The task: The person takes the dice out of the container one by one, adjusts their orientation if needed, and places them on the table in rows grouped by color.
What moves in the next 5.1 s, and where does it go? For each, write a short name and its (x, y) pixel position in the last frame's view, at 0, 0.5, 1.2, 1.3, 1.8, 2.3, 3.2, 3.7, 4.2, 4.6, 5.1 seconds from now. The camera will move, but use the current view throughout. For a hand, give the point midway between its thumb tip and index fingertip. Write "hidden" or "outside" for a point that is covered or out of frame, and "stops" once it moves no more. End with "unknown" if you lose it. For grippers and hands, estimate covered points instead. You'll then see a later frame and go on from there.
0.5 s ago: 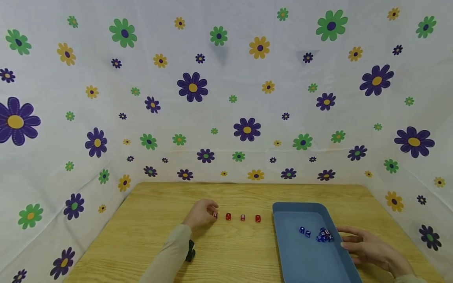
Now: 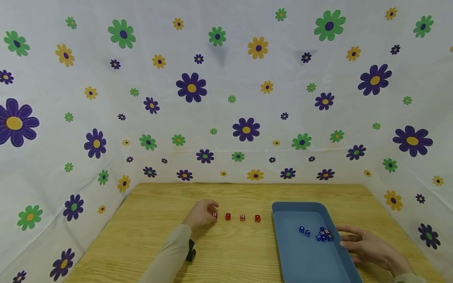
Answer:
left hand: (212, 209) (212, 206) (225, 200) (229, 200) (253, 201) (274, 201) (307, 210) (313, 221) stops

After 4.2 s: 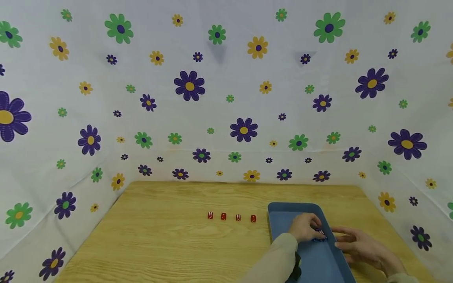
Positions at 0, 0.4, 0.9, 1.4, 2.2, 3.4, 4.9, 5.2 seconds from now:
red die with white pips: (322, 233) (321, 233) (321, 234) (320, 228) (312, 216) (270, 209) (203, 210) (197, 213)
left hand: (310, 226) (310, 226) (310, 225) (309, 219) (302, 205) (263, 200) (199, 201) (194, 205)

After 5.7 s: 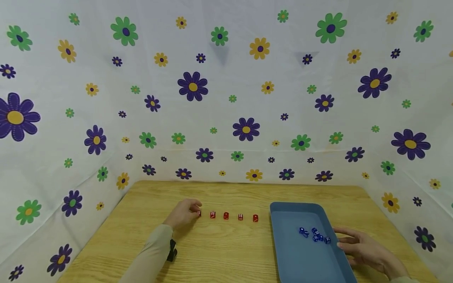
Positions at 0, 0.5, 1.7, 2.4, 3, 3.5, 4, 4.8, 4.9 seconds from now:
left hand: (196, 206) (193, 204) (216, 203) (236, 204) (259, 205) (277, 203) (297, 200) (293, 220) (292, 221)

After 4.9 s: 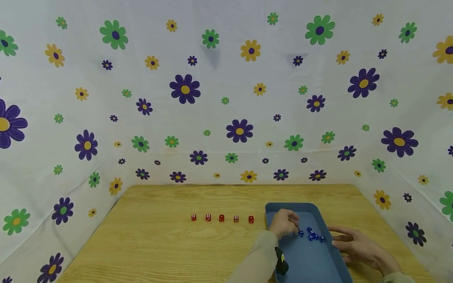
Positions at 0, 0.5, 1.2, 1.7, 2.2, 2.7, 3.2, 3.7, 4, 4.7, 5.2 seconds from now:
blue die with white pips: (297, 230) (297, 230) (299, 229) (298, 222) (284, 212) (271, 210) (258, 215) (254, 224) (256, 229) (252, 234) (252, 234)
left hand: (287, 221) (287, 223) (287, 222) (287, 215) (275, 206) (263, 205) (251, 210) (248, 219) (248, 225) (246, 228) (246, 229)

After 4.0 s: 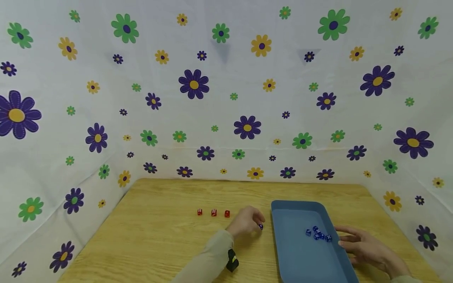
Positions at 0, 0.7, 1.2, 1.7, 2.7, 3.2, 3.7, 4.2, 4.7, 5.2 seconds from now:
left hand: (253, 221) (251, 225) (251, 226) (248, 219) (276, 202) (291, 202) (297, 216) (298, 223) stops

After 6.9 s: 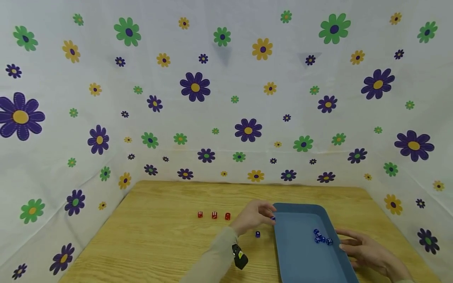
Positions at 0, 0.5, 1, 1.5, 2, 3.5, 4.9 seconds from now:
blue die with white pips: (273, 218) (253, 221) (246, 229) (245, 232) (243, 233) hidden (243, 234)
left hand: (265, 212) (247, 215) (240, 224) (240, 227) (238, 227) (282, 212) (304, 228)

